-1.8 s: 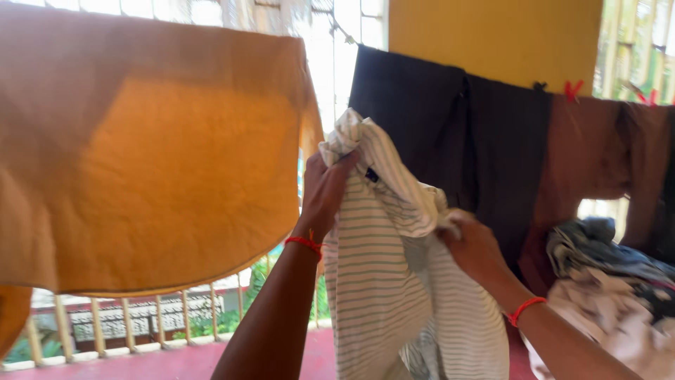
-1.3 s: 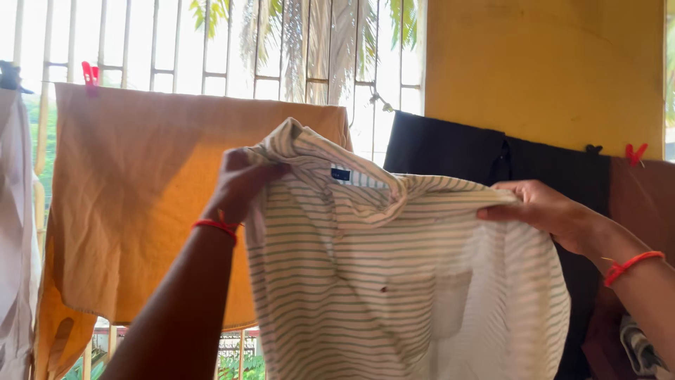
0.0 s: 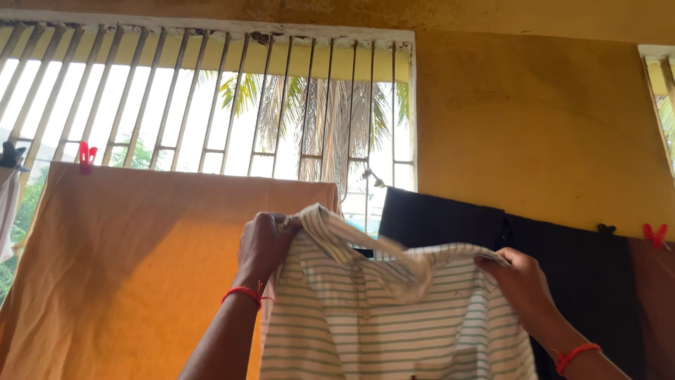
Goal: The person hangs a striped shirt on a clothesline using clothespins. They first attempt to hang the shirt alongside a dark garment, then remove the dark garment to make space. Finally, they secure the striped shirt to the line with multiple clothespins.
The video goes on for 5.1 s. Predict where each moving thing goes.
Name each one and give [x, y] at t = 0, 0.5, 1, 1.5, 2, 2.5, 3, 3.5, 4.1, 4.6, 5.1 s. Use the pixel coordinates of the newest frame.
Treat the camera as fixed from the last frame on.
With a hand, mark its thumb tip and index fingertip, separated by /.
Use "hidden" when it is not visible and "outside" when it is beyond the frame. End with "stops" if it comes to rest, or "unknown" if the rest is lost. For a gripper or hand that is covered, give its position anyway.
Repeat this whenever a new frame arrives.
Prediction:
white striped shirt: [390, 317] [386, 300] [375, 277] [380, 278] [377, 276] [368, 265] [365, 264] [388, 270] stops
dark navy garment: [459, 230] [459, 230] [459, 230] [459, 230] [428, 273] [430, 268] [427, 272] [436, 271] [437, 266] [440, 268] [445, 269]
left hand: [301, 221]/[287, 221] [356, 206]/[343, 212] [369, 208]/[360, 208] [368, 213]/[370, 207] [369, 210]/[369, 207] [351, 207]/[353, 202] [350, 205]/[351, 200] [388, 209]/[387, 206] [388, 216]/[389, 210] [385, 218]/[386, 211] [395, 213]/[396, 205]
right hand: [478, 259]/[480, 269] [432, 224]/[434, 229] [399, 224]/[403, 210] [396, 230]/[401, 203] [384, 222]/[385, 201] [400, 220]/[389, 194] [414, 216]/[400, 199] [411, 201]/[414, 187] [424, 203]/[422, 200] [430, 201]/[427, 198] [443, 208]/[444, 207]

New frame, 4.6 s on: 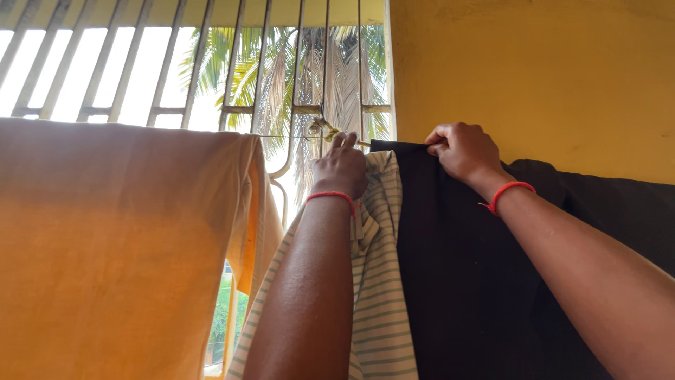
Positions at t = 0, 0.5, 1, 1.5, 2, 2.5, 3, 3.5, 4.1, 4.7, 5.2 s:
white striped shirt: [378, 274] [378, 274] [374, 274] [375, 269] [396, 272] [397, 281] [418, 277] [425, 281] [434, 281] [442, 280] [478, 294]
dark navy garment: [490, 269] [503, 269] [500, 276] [514, 262] [504, 269] [510, 269] [539, 271] [526, 278] [543, 273] [555, 266] [583, 282]
left hand: [357, 183]/[360, 172] [375, 171]/[376, 160] [363, 169]/[363, 151] [346, 157]/[348, 151] [377, 157]/[376, 141] [373, 157]/[378, 142] [389, 155]/[393, 148] [406, 153]/[408, 149] [401, 158]/[400, 146] [408, 146]/[405, 140] [452, 156]/[453, 155]
right hand: [435, 145]/[429, 142] [460, 156]/[460, 157] [484, 165]/[486, 161] [537, 150]/[542, 150] [506, 168]/[518, 158] [518, 166]/[531, 155] [546, 164]/[554, 147] [443, 167]/[439, 151] [504, 161]/[504, 156] [555, 157]/[557, 149] [530, 198]/[539, 164]

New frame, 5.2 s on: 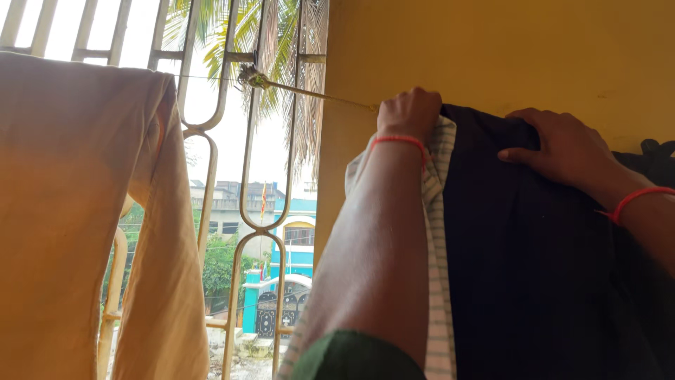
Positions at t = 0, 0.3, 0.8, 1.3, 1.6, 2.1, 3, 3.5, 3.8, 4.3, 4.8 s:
white striped shirt: [437, 253] [435, 253] [437, 263] [448, 265] [456, 270] [457, 264] [449, 264] [450, 255] [463, 261] [468, 263] [473, 264]
dark navy garment: [538, 243] [549, 249] [539, 253] [553, 247] [553, 247] [553, 247] [551, 252] [561, 245] [582, 245] [589, 263] [592, 262]
black clothespin: [656, 150] [656, 150] [656, 150] [656, 150] [638, 148] [670, 136] hidden hidden hidden hidden hidden
left hand: [421, 111]/[424, 109] [413, 107]/[418, 105] [412, 115]/[416, 111] [428, 126]/[434, 120] [430, 132]/[434, 125] [435, 134]/[437, 125] [426, 126]/[431, 117] [418, 118]/[425, 115] [421, 113]/[428, 110] [427, 129]/[432, 123] [428, 130]/[432, 127]
right hand: [497, 157]/[513, 122] [525, 145]/[526, 119] [519, 146]/[510, 118] [534, 116]/[539, 102] [631, 149]/[601, 139] [663, 145]/[652, 127] [535, 157]/[552, 122] [573, 140]/[593, 115] [600, 133]/[612, 115] [486, 141]/[516, 129] [528, 150]/[554, 144]

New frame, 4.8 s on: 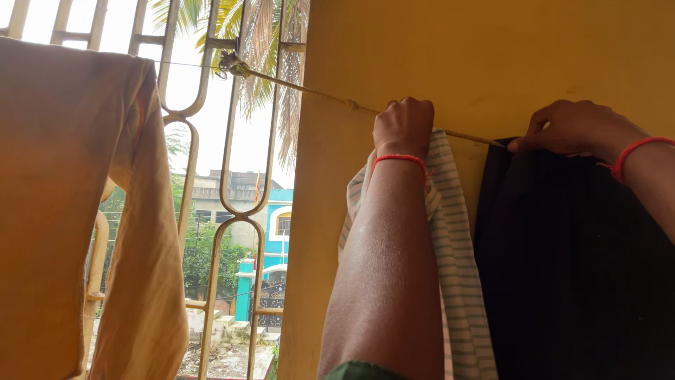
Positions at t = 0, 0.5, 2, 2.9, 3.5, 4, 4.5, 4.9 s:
white striped shirt: [456, 259] [458, 256] [453, 248] [485, 277] [474, 266] [505, 164] [504, 183] [481, 268]
dark navy garment: [570, 259] [572, 253] [567, 222] [583, 254] [576, 249] [601, 246] [613, 260] [577, 251]
left hand: [415, 127]/[419, 123] [415, 129]/[418, 120] [416, 91]/[418, 93] [471, 131]/[475, 126] [473, 123]/[477, 115] [484, 116]/[483, 107] [481, 106]/[482, 104] [474, 116]/[475, 115]
right hand: [513, 147]/[538, 142] [551, 119]/[559, 132] [643, 50]/[634, 77] [532, 132]/[567, 122] [552, 131]/[571, 137] [607, 78]/[596, 81] [603, 100]/[604, 107] [498, 115]/[520, 92]

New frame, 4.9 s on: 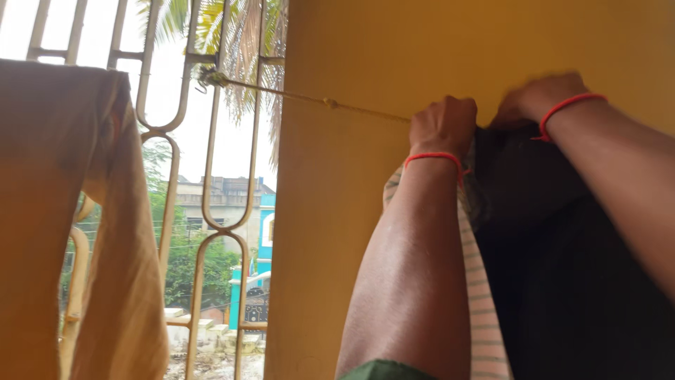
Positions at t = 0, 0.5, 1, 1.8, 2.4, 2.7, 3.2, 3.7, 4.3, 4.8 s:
white striped shirt: [475, 274] [488, 277] [389, 248] [468, 281] [471, 284] [485, 283] [507, 289] [508, 305] [515, 324] [480, 294]
dark navy garment: [570, 253] [582, 251] [602, 241] [585, 257] [564, 257] [575, 256] [595, 252] [611, 280] [608, 290] [581, 279]
left hand: [460, 120]/[462, 119] [456, 126]/[458, 125] [467, 113]/[468, 108] [462, 131]/[474, 128] [459, 140]/[465, 137] [451, 140]/[457, 137] [462, 118]/[466, 111] [465, 136]/[469, 135] [471, 153]/[478, 147] [469, 152]/[473, 152]
right hand: [484, 118]/[505, 96] [531, 119]/[551, 118] [613, 62]/[614, 71] [529, 114]/[571, 101] [516, 116]/[533, 121] [530, 108]/[554, 109] [606, 93]/[600, 103] [581, 121]/[595, 130] [550, 147]/[570, 147] [489, 136]/[521, 122]

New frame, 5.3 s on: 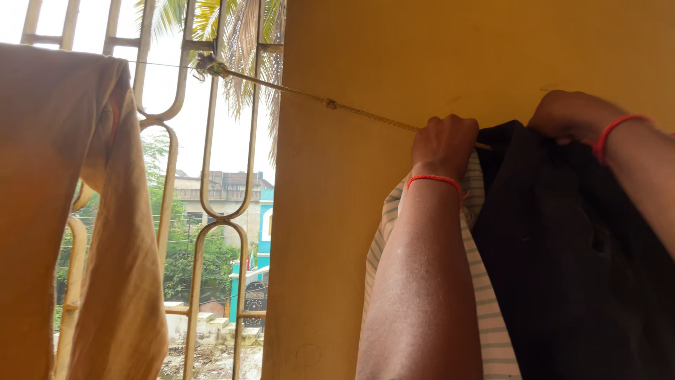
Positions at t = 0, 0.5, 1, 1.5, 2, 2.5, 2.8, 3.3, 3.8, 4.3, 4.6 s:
white striped shirt: [481, 280] [512, 288] [385, 258] [469, 264] [464, 250] [470, 260] [483, 258] [488, 262] [495, 257] [514, 283] [500, 322]
dark navy garment: [570, 259] [591, 247] [588, 235] [575, 243] [558, 244] [577, 252] [572, 236] [589, 224] [593, 212] [645, 237] [635, 285]
left hand: [453, 148]/[458, 143] [468, 108]/[472, 105] [466, 118]/[467, 108] [458, 108]/[467, 108] [452, 119]/[463, 117] [474, 141]/[472, 134] [490, 111]/[467, 120] [498, 122]/[469, 119] [509, 138]/[472, 136] [493, 128]/[479, 115] [468, 137]/[479, 123]
right hand: [523, 116]/[535, 131] [563, 85]/[580, 112] [607, 88]/[609, 98] [567, 105]/[580, 114] [476, 110]/[504, 111] [520, 123]/[526, 132] [525, 89]/[545, 92] [555, 54]/[585, 54] [567, 35]/[582, 35] [634, 60]/[648, 54] [614, 96]/[631, 78]

